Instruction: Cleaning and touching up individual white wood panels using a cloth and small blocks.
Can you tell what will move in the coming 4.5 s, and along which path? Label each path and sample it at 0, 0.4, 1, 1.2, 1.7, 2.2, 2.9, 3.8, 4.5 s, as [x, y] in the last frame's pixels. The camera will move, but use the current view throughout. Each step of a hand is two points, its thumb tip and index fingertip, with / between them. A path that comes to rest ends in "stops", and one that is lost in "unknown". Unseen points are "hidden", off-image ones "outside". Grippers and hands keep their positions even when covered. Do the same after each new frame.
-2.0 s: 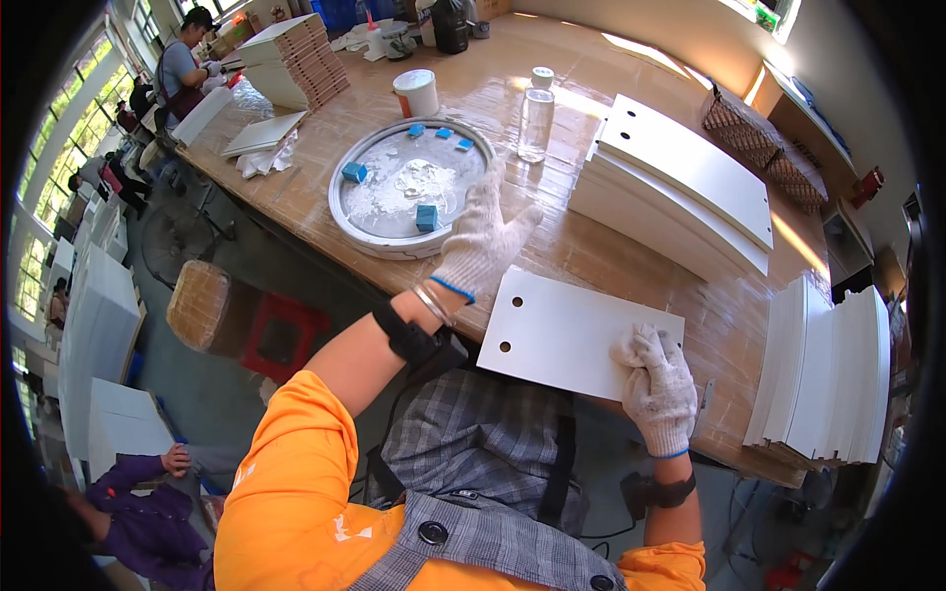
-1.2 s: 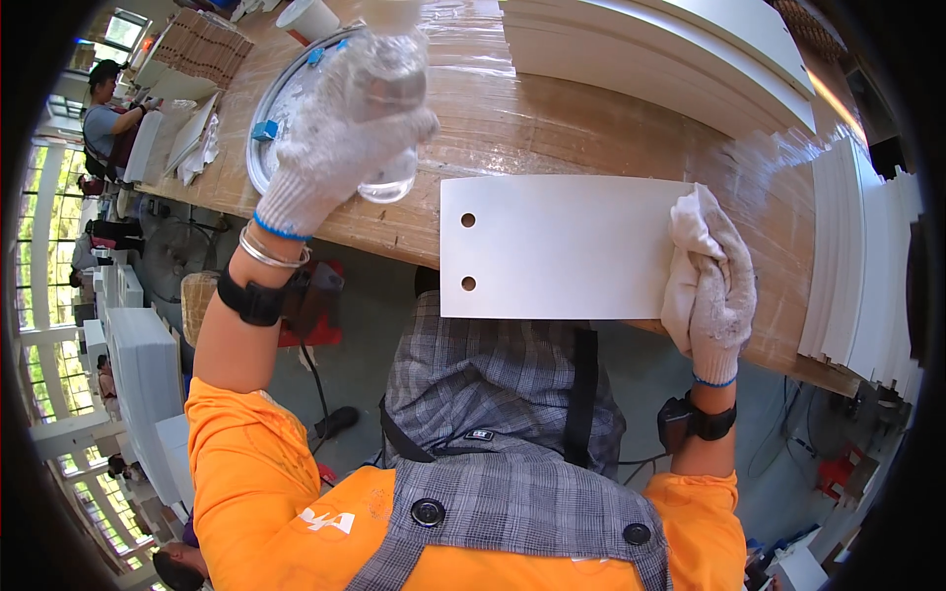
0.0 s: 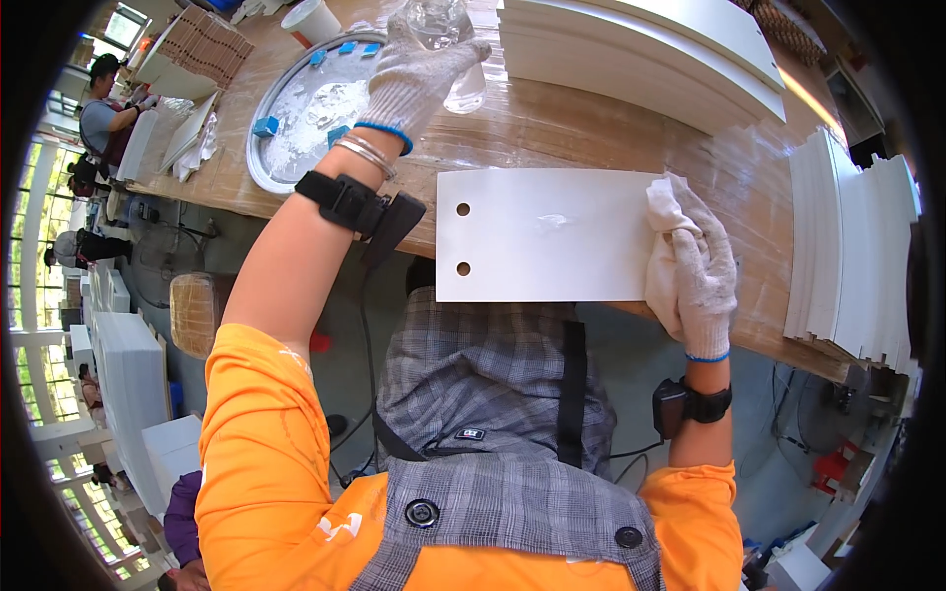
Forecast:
white wood panel with holes and groove: [554, 235] [554, 235] [556, 234] [558, 234] [564, 238] [578, 230] stops
white cloth: [665, 251] [625, 219] [529, 234] [643, 184] [643, 233] [616, 225] [569, 281] [730, 311] [770, 362]
left hand: [484, 55]/[429, 34] [486, 133]/[437, 72] [483, 186]/[485, 155] [479, 184]/[483, 149] [454, 187]/[458, 142] [441, 270]/[456, 245] [423, 257]/[450, 251] [452, 268]/[469, 224] [643, 253]/[676, 231]
right hand: [677, 233]/[680, 205] [639, 231]/[630, 189] [576, 253]/[538, 220] [628, 211]/[610, 165] [561, 188]/[559, 162] [516, 184]/[501, 145] [484, 298]/[452, 250] [760, 272]/[763, 248] [805, 367]/[810, 335]

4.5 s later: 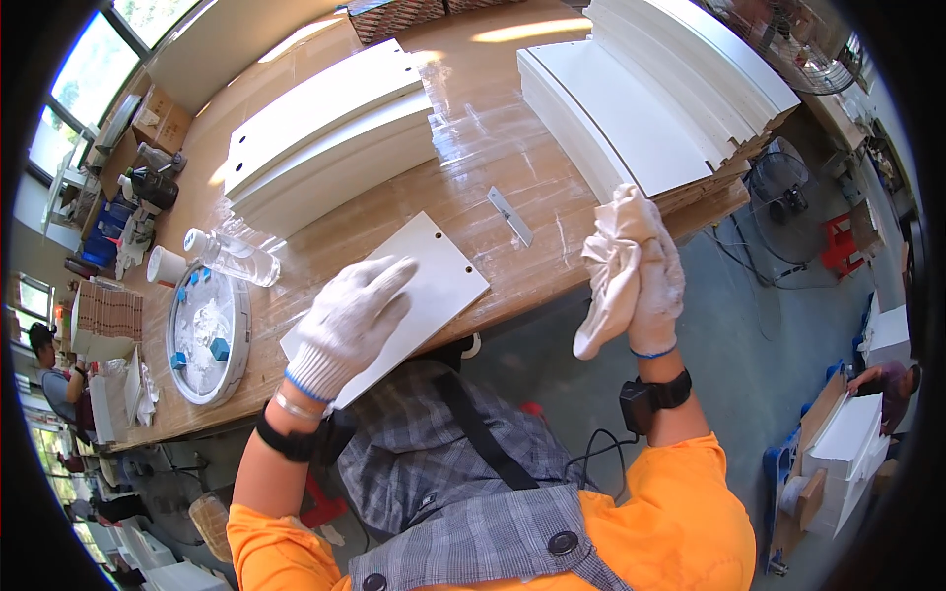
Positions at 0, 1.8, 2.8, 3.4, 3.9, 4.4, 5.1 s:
white wood panel with holes and groove: [402, 303] [402, 303] [404, 300] [331, 291] [344, 266] [376, 328] [417, 337]
white cloth: [613, 270] [608, 332] [387, 399] [455, 215] [396, 247] [402, 185] [400, 217]
flat metal scraper blade: [510, 216] [241, 334] [270, 299] stops
left hand: [401, 300]/[411, 266] [259, 346]/[255, 341] [326, 389]/[324, 354] [348, 343]/[344, 322] [297, 373]/[279, 349] [300, 394]/[289, 375] [321, 417]/[337, 394]
right hand: [648, 242]/[638, 211] [628, 287]/[605, 267] [386, 351]/[360, 327] [324, 266]/[333, 251] [301, 300]/[305, 278] [393, 125]/[374, 108] [392, 201]/[376, 167]

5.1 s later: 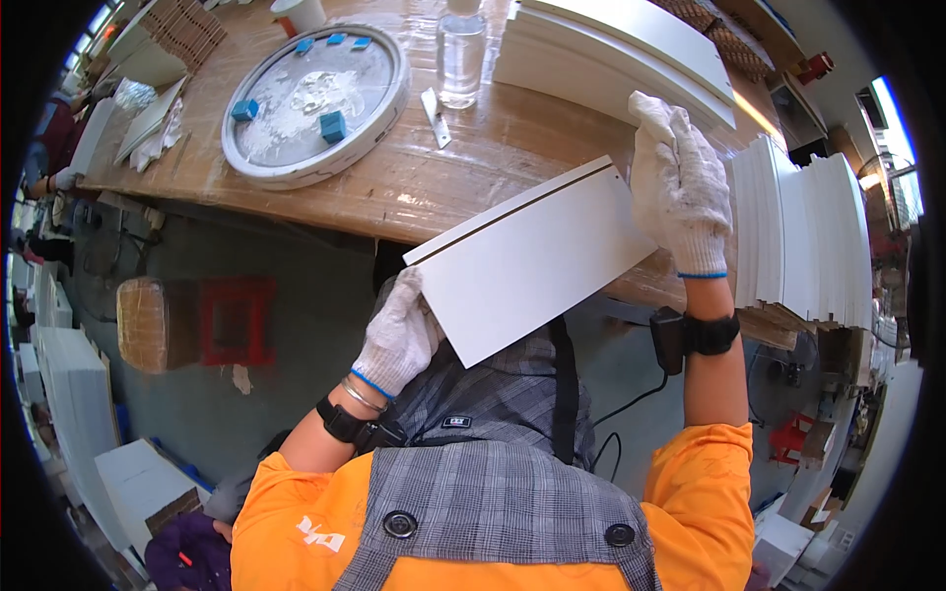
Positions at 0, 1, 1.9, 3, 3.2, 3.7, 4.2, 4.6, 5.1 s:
white wood panel with holes and groove: [532, 259] [523, 250] [466, 264] [463, 267] [466, 272] [447, 263] [455, 261] stops
white cloth: [652, 170] [532, 287] [696, 310] [667, 189] stops
small blue block: [333, 127] [333, 127] [333, 127] [333, 127] [340, 122] [537, 188] [624, 218] [592, 227] [595, 220]
left hand: [420, 276]/[446, 262] [437, 282]/[460, 268] [374, 318]/[397, 303] [394, 325]/[416, 307] [397, 327]/[418, 308] [382, 333]/[396, 308] [369, 330]/[388, 313] stops
right hand: [661, 155]/[670, 122] [532, 299]/[531, 250] [700, 304]/[697, 279] [332, 140]/[377, 124] [331, 141]/[367, 114] [564, 202]/[528, 154] [624, 233]/[630, 185] [596, 247]/[597, 192] [601, 239]/[596, 182]

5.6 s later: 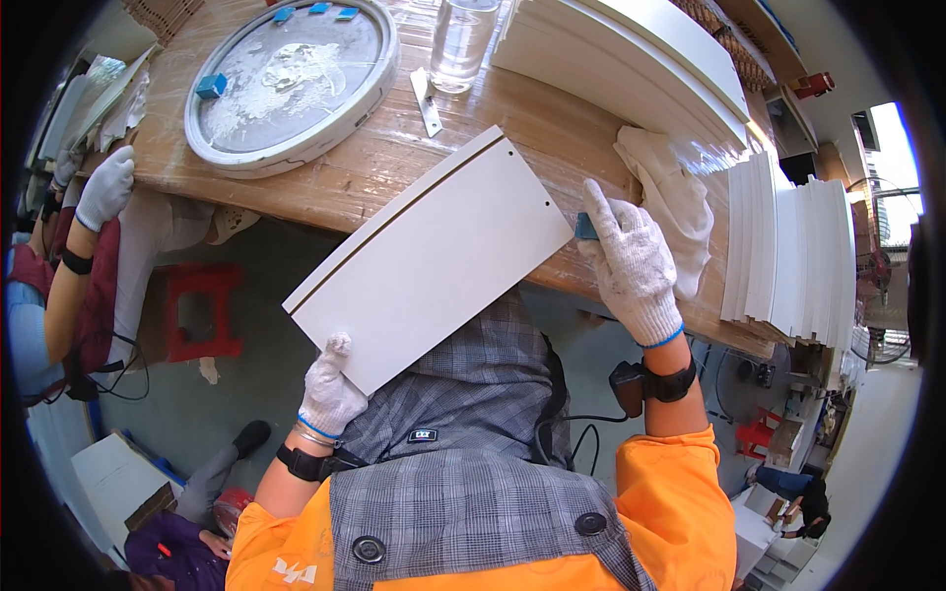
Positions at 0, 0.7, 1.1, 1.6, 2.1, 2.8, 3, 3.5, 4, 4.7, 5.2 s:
white wood panel with holes and groove: [433, 257] [440, 278] [444, 277] [438, 284] [409, 298] [397, 316] [403, 318] [400, 321] [385, 320] [413, 316] [423, 357]
small blue block: [585, 226] [557, 143] [532, 126] [528, 133] [364, 215] [225, 288] [221, 307] [220, 316] [219, 296] [547, 345] [683, 353]
left hand: [339, 341]/[356, 320] [350, 341]/[369, 321] [356, 348]/[369, 318] [353, 341]/[373, 323] [358, 355]/[381, 308] [385, 384]/[404, 319] [391, 386]/[408, 326] [388, 386]/[397, 321] [375, 376]/[389, 311] [339, 352]/[366, 305] [360, 411]/[370, 401]
right hand: [592, 242]/[593, 185] [569, 155]/[562, 104] [549, 141]/[520, 101] [551, 148]/[523, 103] [391, 219]/[359, 161] [270, 256]/[208, 241] [271, 270]/[199, 274] [273, 275]/[192, 278] [273, 267]/[200, 250] [570, 347]/[557, 290] [713, 370]/[699, 282]

